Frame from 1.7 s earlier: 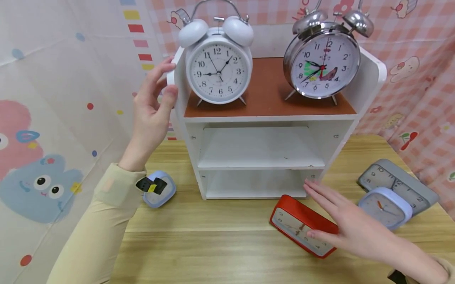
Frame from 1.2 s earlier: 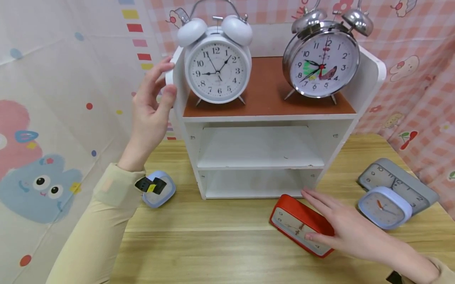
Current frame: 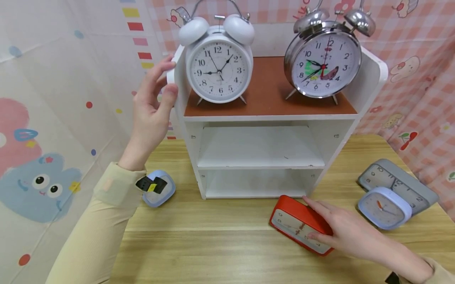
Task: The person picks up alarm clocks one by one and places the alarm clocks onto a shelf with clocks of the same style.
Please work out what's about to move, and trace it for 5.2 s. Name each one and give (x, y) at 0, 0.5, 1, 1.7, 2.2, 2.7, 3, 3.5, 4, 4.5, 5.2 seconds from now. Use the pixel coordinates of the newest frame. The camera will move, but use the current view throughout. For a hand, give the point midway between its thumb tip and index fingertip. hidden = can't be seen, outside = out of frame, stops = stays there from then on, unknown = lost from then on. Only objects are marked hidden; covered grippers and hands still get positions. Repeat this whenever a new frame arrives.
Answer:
red rectangular alarm clock: (303, 226) (302, 223) (300, 221) (300, 220) (300, 220) (297, 218) (295, 214) (285, 198) (269, 176) (257, 162) (246, 152)
right hand: (300, 212) (298, 212) (297, 210) (297, 210) (297, 210) (295, 209) (294, 205) (285, 192) (269, 169) (258, 158) (247, 148)

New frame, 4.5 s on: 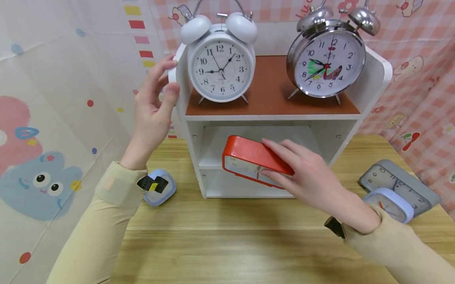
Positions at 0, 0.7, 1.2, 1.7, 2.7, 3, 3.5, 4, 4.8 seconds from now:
red rectangular alarm clock: (259, 162) (248, 152) (242, 150) (242, 148) (237, 146) (235, 145) (232, 144) (229, 143) (228, 142)
right hand: (260, 158) (248, 148) (242, 147) (240, 144) (232, 135) (230, 141) (229, 139) (227, 138) (225, 137)

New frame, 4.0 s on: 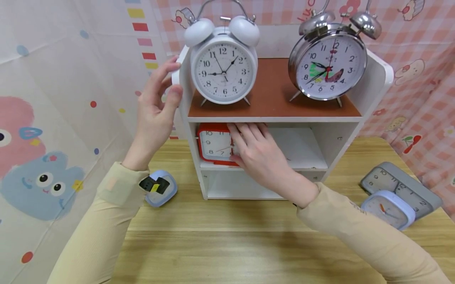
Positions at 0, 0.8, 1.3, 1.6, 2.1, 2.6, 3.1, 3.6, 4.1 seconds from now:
right hand: (229, 139) (227, 138) (227, 138) (227, 139) (227, 140) (223, 153) (233, 163) (255, 163) (278, 168)

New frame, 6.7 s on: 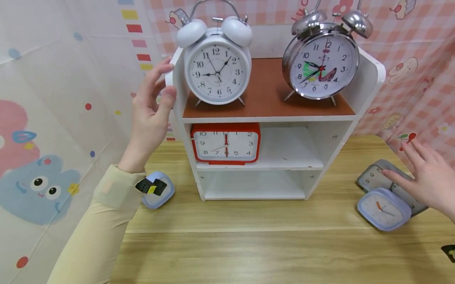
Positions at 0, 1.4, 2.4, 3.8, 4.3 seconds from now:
gray rectangular alarm clock: (396, 186) (395, 187) (394, 186) (390, 164) (381, 168)
right hand: (385, 151) (385, 171) (386, 173) (392, 153) (381, 158)

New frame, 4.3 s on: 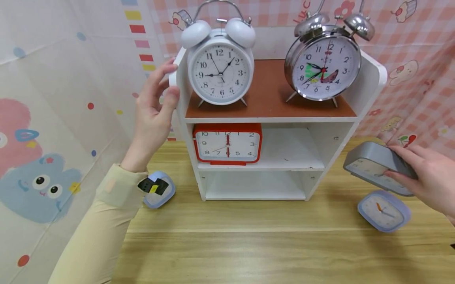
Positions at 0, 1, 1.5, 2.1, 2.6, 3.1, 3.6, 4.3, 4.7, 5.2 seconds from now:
gray rectangular alarm clock: (383, 169) (363, 189) (346, 192) (332, 190) (317, 187) (302, 180) (291, 169) (287, 159) (288, 156) (288, 155)
right hand: (381, 160) (358, 182) (342, 187) (328, 185) (312, 182) (297, 176) (286, 165) (280, 157) (284, 155) (278, 149)

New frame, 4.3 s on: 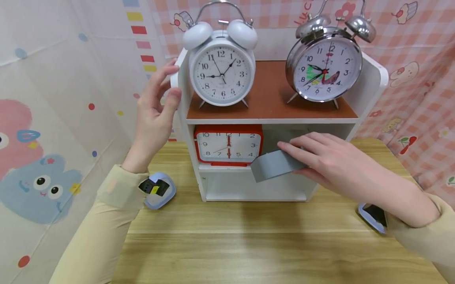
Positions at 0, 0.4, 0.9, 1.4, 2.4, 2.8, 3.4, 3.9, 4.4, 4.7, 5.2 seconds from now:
gray rectangular alarm clock: (288, 160) (289, 157) (289, 156) (291, 153) (293, 152) (295, 151) (297, 150) (298, 149) stops
right hand: (281, 158) (285, 156) (279, 150) (280, 150) (283, 152) (285, 151) (288, 149) (290, 147) (289, 145) stops

